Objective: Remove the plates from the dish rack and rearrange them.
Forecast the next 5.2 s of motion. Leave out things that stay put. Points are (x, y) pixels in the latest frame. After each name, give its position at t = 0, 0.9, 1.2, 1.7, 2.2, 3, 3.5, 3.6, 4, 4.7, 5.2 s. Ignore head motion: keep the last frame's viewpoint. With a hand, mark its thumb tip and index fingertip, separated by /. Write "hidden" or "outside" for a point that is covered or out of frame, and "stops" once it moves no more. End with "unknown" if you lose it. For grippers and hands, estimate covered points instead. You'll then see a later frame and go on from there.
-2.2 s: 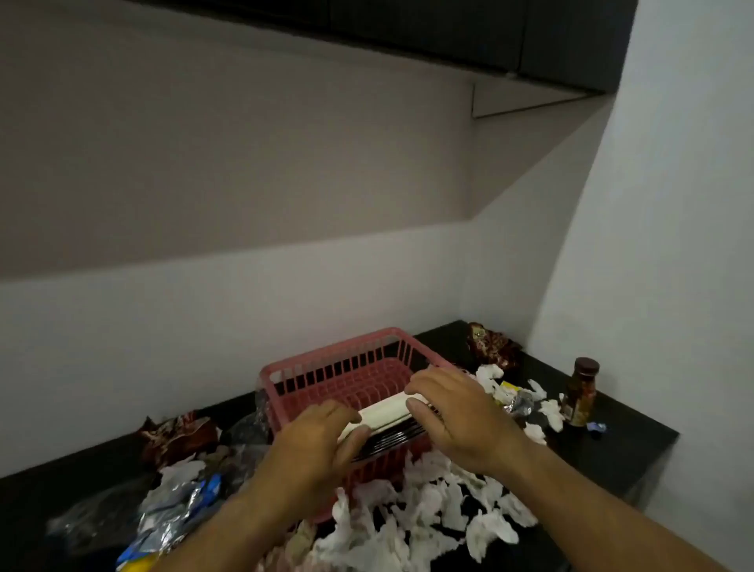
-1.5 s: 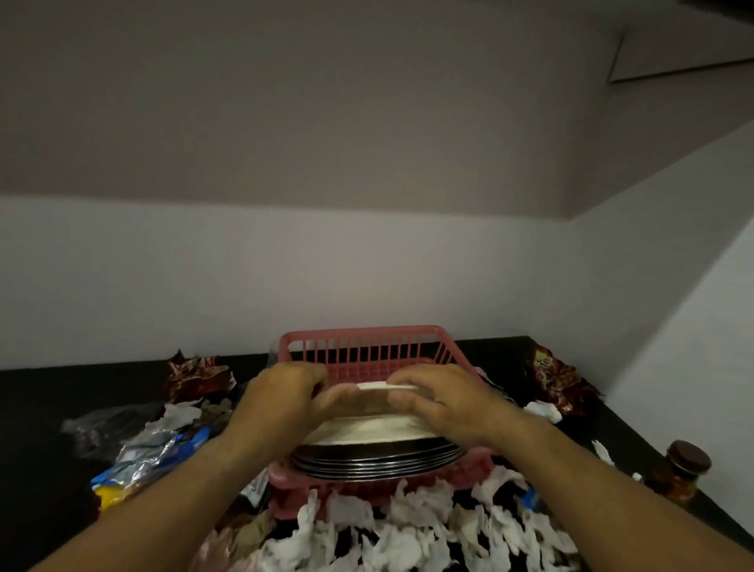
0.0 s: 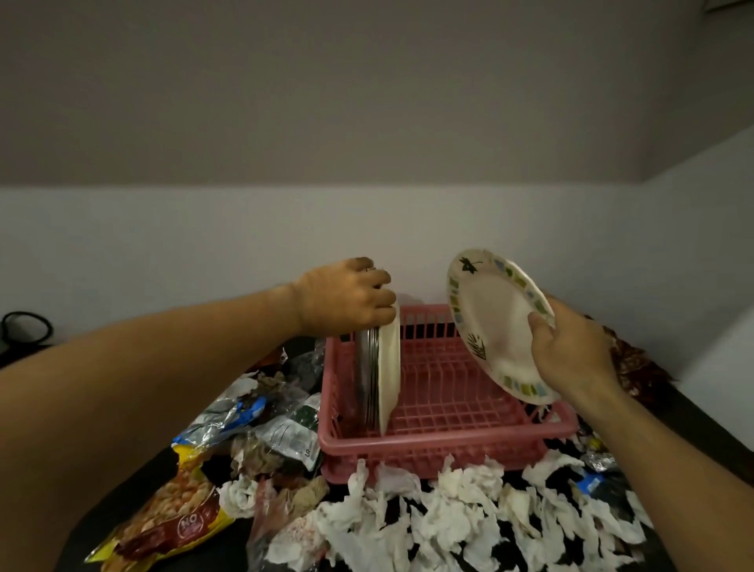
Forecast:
white plate with patterned rim: (501, 327) (525, 358) (493, 334) stops
white plate with patterned rim: (389, 366) (385, 373) (379, 365) (366, 342) (366, 324) (465, 332) (483, 350) (484, 351) (480, 327) (469, 352) (480, 352)
steel plate: (373, 377) (365, 389) (362, 384) (362, 375) (362, 380) (359, 370) (366, 367) (370, 368) stops
left hand: (372, 302)/(378, 308) (323, 331)/(381, 302) (325, 327)/(370, 286) (331, 331)/(367, 281) (330, 333)/(367, 280) (315, 323)/(355, 282) (329, 325)/(366, 284) (335, 326)/(369, 285) stops
right hand: (535, 312)/(526, 294) (554, 348)/(549, 338) (537, 322)/(564, 286) (368, 362)/(376, 325) (398, 336)/(392, 313) (514, 325)/(505, 285) (518, 339)/(537, 304) (518, 340)/(534, 306) (522, 324)/(527, 292) (507, 348)/(509, 329) (516, 351)/(518, 330)

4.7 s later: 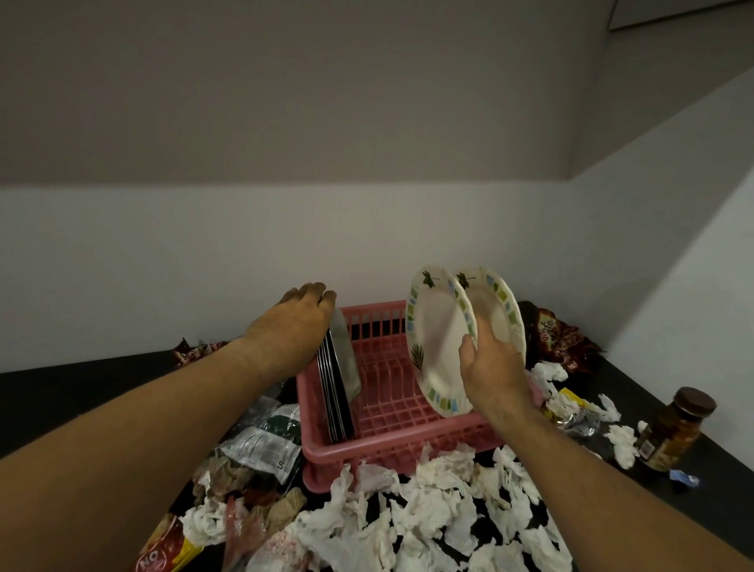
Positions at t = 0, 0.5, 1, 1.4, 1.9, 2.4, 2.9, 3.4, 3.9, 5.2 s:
white plate with patterned rim: (442, 341) (454, 341) (455, 340) (445, 320) stops
steel plate: (343, 369) (351, 371) (354, 364) (336, 359) (340, 342) (398, 265) (412, 344) (419, 349) (405, 350) (405, 325)
steel plate: hidden hidden hidden hidden hidden (350, 368) (350, 370) (353, 371) (353, 371) (396, 307)
left hand: (295, 332)/(333, 283) (298, 332)/(339, 280) (311, 339)/(341, 288) (315, 335)/(336, 277) (319, 340)/(334, 300) (307, 337)/(348, 281) (303, 337)/(345, 285) (303, 338)/(349, 279) (308, 340)/(354, 280) (307, 346)/(331, 282)
right hand: (469, 335)/(470, 317) (478, 338)/(478, 318) (454, 305)/(459, 274) (343, 363)/(343, 337) (366, 338)/(358, 312) (435, 252)/(431, 226) (439, 337)/(436, 316) (449, 345)/(438, 324) (412, 305)/(421, 282) (420, 291)/(422, 266)

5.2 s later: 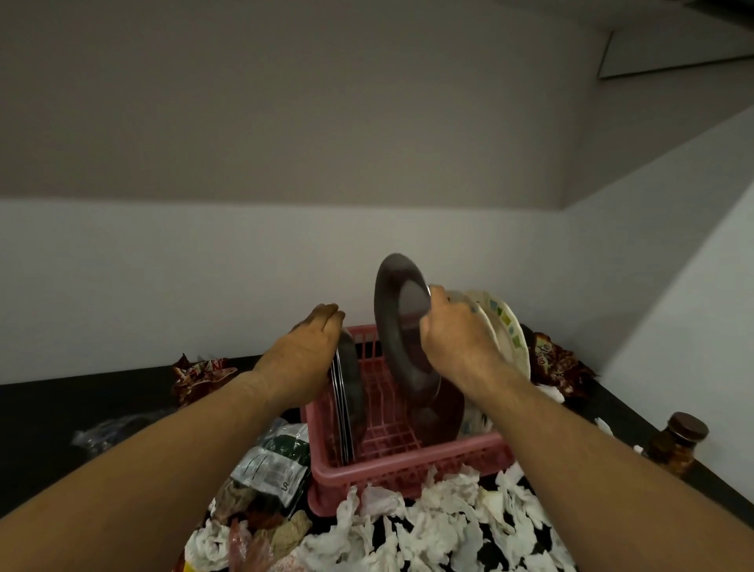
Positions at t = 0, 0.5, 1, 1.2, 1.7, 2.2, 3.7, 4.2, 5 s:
steel plate: (406, 329) (403, 369) (406, 374) (407, 375) (400, 372) (403, 351) stops
steel plate: (352, 392) (353, 391) (355, 393) (355, 393) (355, 390) (351, 390) (378, 326) (371, 368) (388, 377)
left hand: (317, 365)/(343, 303) (313, 365)/(342, 302) (313, 366)/(343, 302) (322, 363)/(345, 304) (327, 325)/(350, 308) (339, 325)/(350, 306) (335, 323)/(338, 302) (335, 324)/(338, 303) (345, 324)/(338, 298)
right hand: (431, 313)/(432, 290) (420, 357)/(422, 333) (422, 371)/(425, 345) (422, 374)/(423, 349) (399, 355)/(407, 319) (346, 377)/(341, 359) (390, 322)/(395, 249) (387, 357)/(376, 294) (392, 345)/(397, 327)

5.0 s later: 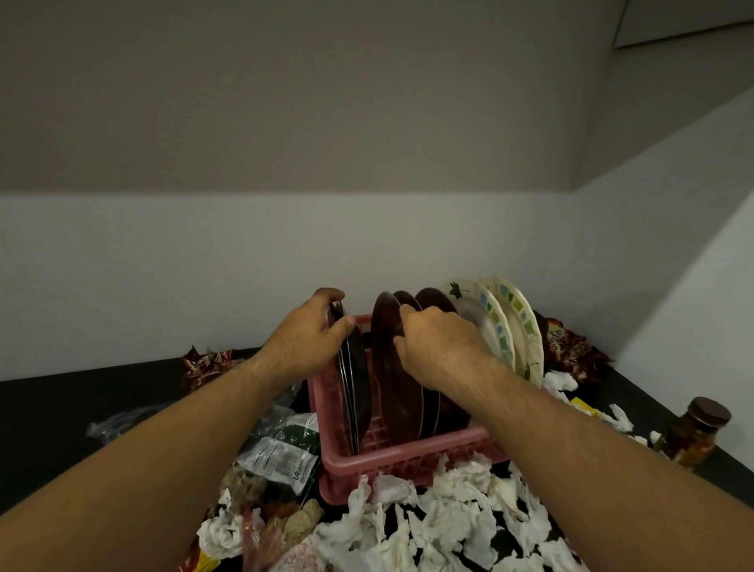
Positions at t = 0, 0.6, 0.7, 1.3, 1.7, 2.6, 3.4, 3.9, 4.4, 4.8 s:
steel plate: (357, 380) (356, 376) (355, 369) (370, 326) (377, 352) (382, 368) (390, 366) stops
steel plate: hidden hidden hidden (341, 353) (315, 319) (343, 341) (340, 348) (339, 345) (344, 328) (362, 367)
left hand: (351, 312)/(344, 286) (342, 315)/(351, 291) (338, 318)/(337, 287) (313, 279)/(312, 264) (287, 243)/(280, 213) (321, 272)/(325, 260) (334, 278)/(318, 283) (319, 269)/(313, 279) (295, 253)/(294, 284) (292, 252)/(296, 280)
right hand: (401, 333)/(405, 314) (350, 348)/(348, 349) (356, 349)/(355, 339) (384, 309)/(385, 274) (391, 325)/(386, 304) (390, 332)/(390, 317) (320, 365)/(344, 308) (345, 373)/(334, 332) (373, 333)/(365, 299) (374, 362)/(370, 305)

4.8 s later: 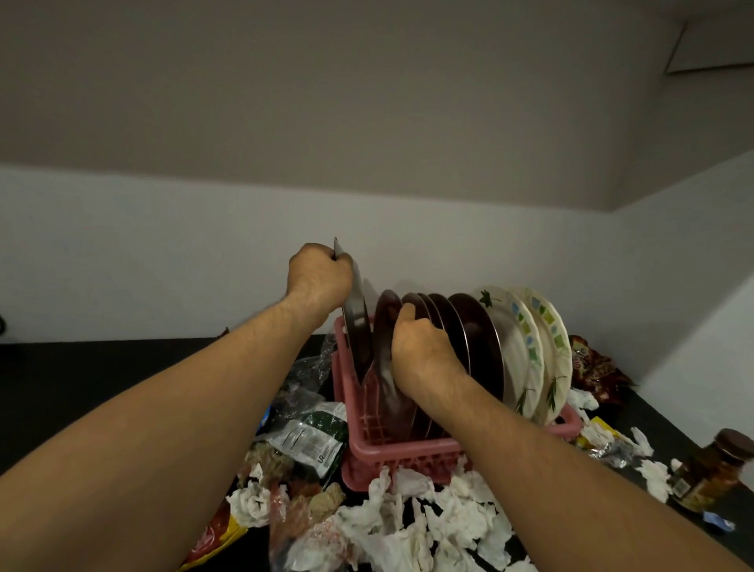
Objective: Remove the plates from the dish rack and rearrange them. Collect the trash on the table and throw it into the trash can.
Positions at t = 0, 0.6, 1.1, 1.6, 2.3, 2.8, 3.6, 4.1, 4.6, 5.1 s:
steel plate: (353, 313) (371, 355) (376, 369) (375, 371) (381, 373) (397, 367) (397, 367) hidden hidden hidden
dark red snack wrapper: (597, 370) (597, 370) (597, 370) (597, 370) (597, 370) (597, 370) (597, 370) (603, 368) (581, 387) (593, 393)
left hand: (340, 247)/(342, 274) (374, 300)/(376, 329) (386, 320)/(385, 337) (383, 313)/(394, 337) (403, 298)/(398, 285) (477, 346)/(480, 360) (687, 404)/(662, 375) (617, 359)/(600, 343) (597, 364)/(583, 337) (595, 363)/(583, 341)
right hand: (407, 359)/(407, 305) (414, 342)/(410, 337) (408, 339)/(405, 313) (406, 343)/(404, 324) (433, 330)/(430, 315) (524, 357)/(518, 360) (698, 409)/(675, 394) (644, 392)/(614, 340) (626, 417)/(566, 360) (601, 390)/(605, 383)

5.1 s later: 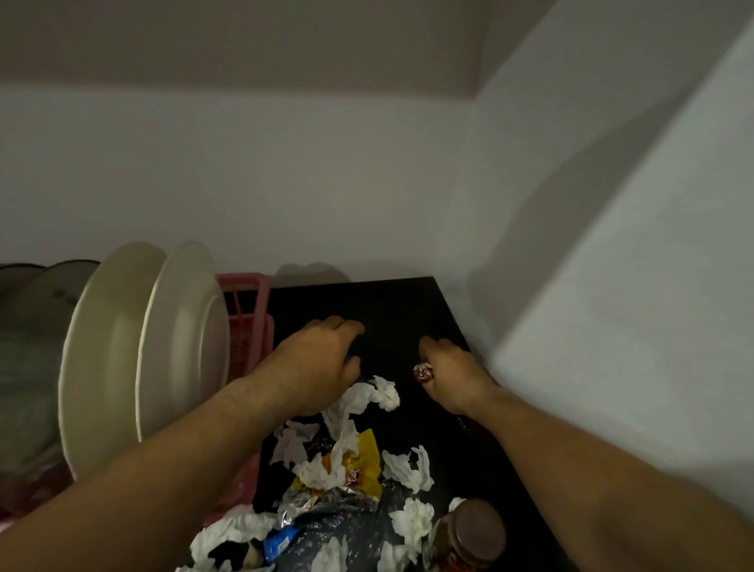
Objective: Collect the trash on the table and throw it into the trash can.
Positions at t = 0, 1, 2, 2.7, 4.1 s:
dark red snack wrapper: (426, 373) (449, 373) (453, 374) (445, 339) (430, 312)
crumpled white tissue: (363, 400) (388, 393) (370, 383) (362, 355) hidden
left hand: (363, 352)/(367, 315) (394, 406)/(382, 379) (363, 396)/(361, 376) (369, 369)/(364, 328) (312, 408)/(308, 385)
right hand: (420, 376)/(425, 366) (428, 366)/(446, 383) (438, 356)/(448, 396) (415, 328)/(434, 362) (392, 323)/(425, 334)

